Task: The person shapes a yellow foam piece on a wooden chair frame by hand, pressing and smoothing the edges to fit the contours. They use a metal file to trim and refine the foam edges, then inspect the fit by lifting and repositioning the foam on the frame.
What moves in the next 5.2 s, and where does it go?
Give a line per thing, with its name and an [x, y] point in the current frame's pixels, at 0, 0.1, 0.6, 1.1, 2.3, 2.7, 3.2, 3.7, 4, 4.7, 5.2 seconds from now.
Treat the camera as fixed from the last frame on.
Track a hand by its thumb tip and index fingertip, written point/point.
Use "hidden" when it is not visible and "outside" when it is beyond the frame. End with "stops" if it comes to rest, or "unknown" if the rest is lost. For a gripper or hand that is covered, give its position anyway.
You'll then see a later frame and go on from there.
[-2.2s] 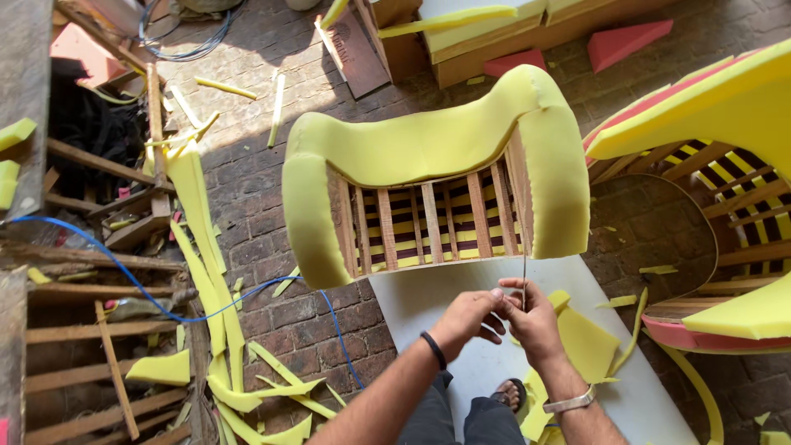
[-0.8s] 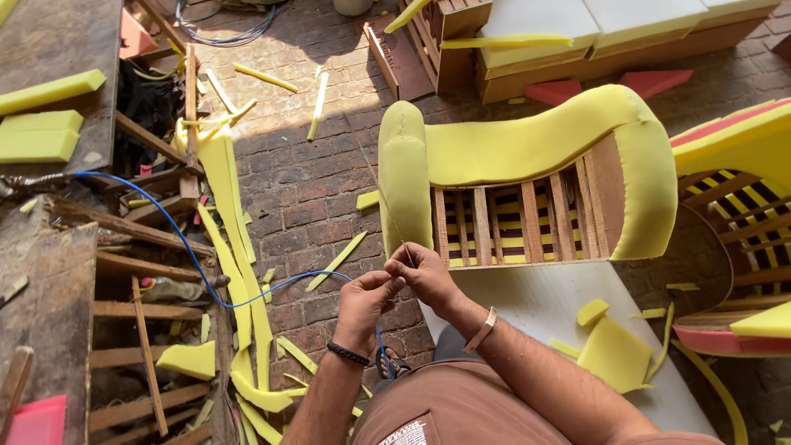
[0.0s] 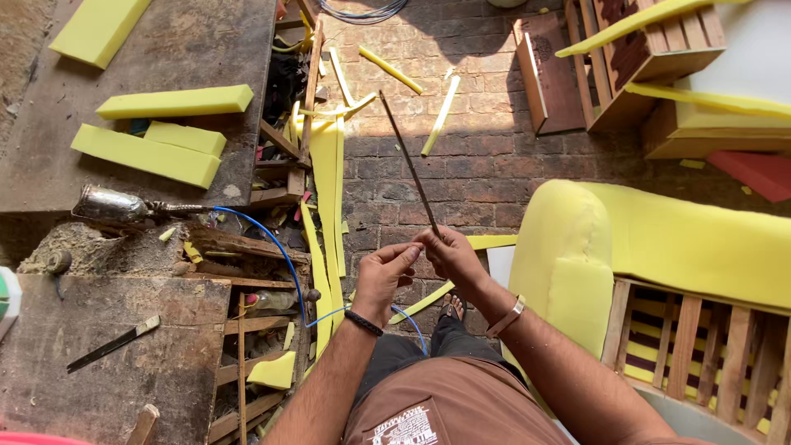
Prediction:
thin metal saw blade: [410, 166] [410, 134] [355, 44] [225, 21] hidden hidden hidden hidden hidden hidden hidden
left hand: [415, 250]/[419, 251] [402, 225]/[404, 225] [319, 106]/[329, 107] [199, 80]/[209, 97] [339, 204]/[342, 228] [415, 239]/[383, 258] outside outside outside outside outside
right hand: [426, 233]/[420, 246] [432, 203]/[415, 222] [373, 98]/[367, 120] [251, 54]/[255, 59] [297, 197]/[285, 218] [399, 230]/[412, 273] outside outside outside outside outside

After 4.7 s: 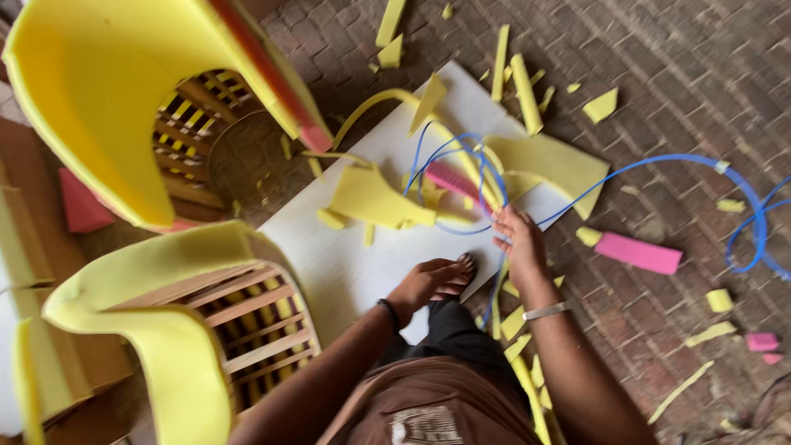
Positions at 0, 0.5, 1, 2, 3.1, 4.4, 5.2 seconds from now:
left hand: [455, 263]/[466, 264] [419, 115]/[434, 118] [416, 103]/[425, 107] outside outside outside [530, 205]/[477, 234]
right hand: [512, 204]/[503, 204] [627, 201]/[622, 199] [645, 94]/[639, 96] outside outside outside [469, 220]/[492, 236]

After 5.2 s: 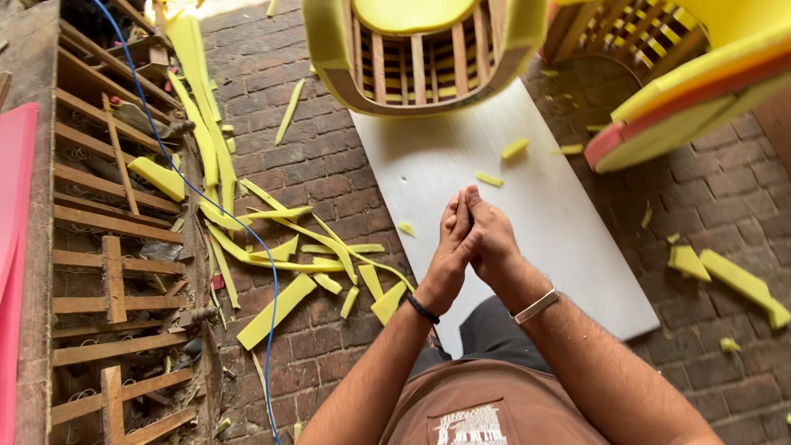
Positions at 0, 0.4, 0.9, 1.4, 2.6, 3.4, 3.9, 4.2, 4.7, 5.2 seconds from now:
wooden chair frame covered in pale yellow foam: [423, 43] [423, 43] [423, 43] [451, 17] [442, 70] [486, 175] [454, 138] [455, 149] [491, 186] [492, 265]
left hand: [477, 230]/[464, 193] [396, 118]/[387, 96] [323, 0]/[330, 4] outside [365, 41]/[342, 15] [353, 106]/[365, 108] [385, 20]/[398, 50] [394, 41]/[404, 63] [489, 74]/[493, 79] [439, 240]/[457, 246]
right hand: [479, 187]/[458, 209] [396, 93]/[379, 107] outside/[358, 3] outside [342, 101]/[368, 68] [393, 202]/[416, 224] [356, 197]/[350, 201] [366, 213]/[369, 212] [490, 300]/[473, 306] [487, 308]/[486, 350]

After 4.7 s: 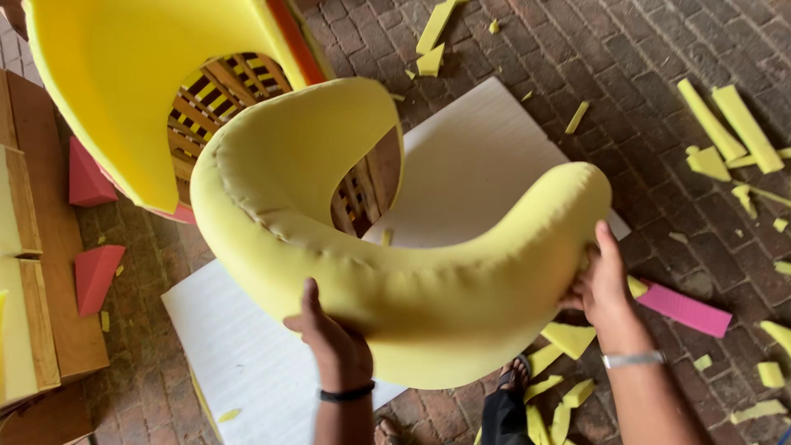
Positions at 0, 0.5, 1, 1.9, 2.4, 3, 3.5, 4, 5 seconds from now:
wooden chair frame covered in pale yellow foam: [383, 247] [519, 198] [502, 159] [536, 119] [574, 104] [619, 86] outside outside outside
left hand: [311, 282]/[302, 273] [560, 305]/[543, 278] [392, 133]/[390, 139] [436, 112]/[427, 116] [490, 159]/[473, 136] [432, 115]/[382, 145] outside outside outside
right hand: [602, 224]/[580, 242] [635, 226]/[667, 218] [617, 196]/[665, 188] [653, 91]/[670, 75] [680, 112]/[659, 88] [728, 42]/[674, 58] outside outside outside

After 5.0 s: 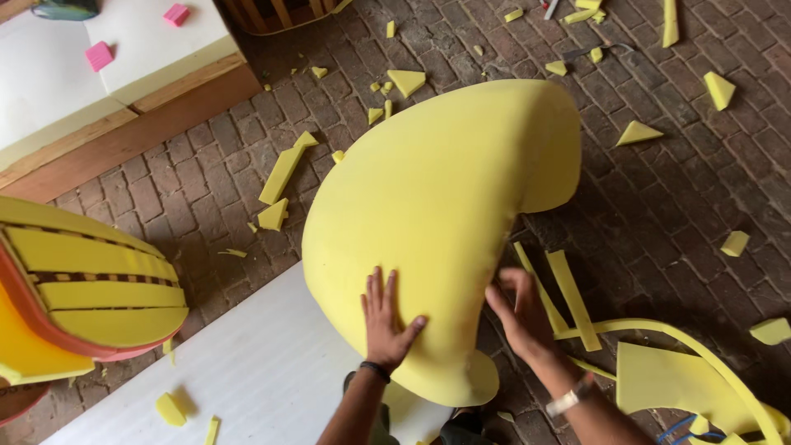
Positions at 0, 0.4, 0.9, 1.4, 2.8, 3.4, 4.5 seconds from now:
wooden chair frame covered in pale yellow foam: [433, 229] [436, 226] [432, 207] [419, 162] [367, 118] [350, 114] [350, 114]
left hand: [426, 318]/[391, 272] [422, 308]/[384, 291] [423, 250]/[373, 246] [352, 147]/[316, 129] [276, 130]/[230, 107] [338, 158]/[324, 158] [46, 436]/outside
right hand: [489, 293]/[503, 275] [460, 111]/[457, 89] [484, 58]/[473, 57] [511, 43]/[506, 44] [400, 32]/outside [355, 121]/[353, 122] [21, 431]/[39, 437]

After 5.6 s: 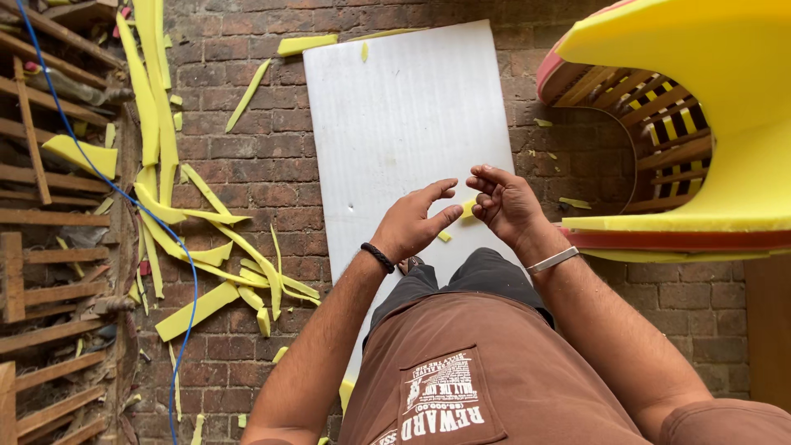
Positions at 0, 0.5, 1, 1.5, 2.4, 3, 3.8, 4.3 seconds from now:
left hand: [459, 211]/[454, 184] [368, 136]/[365, 125] [330, 13]/[336, 14] [254, 82]/[259, 80] outside outside outside outside
right hand: [486, 167]/[477, 172] [438, 110]/[433, 115] [392, 17]/[393, 25] outside/[347, 13] outside outside outside outside

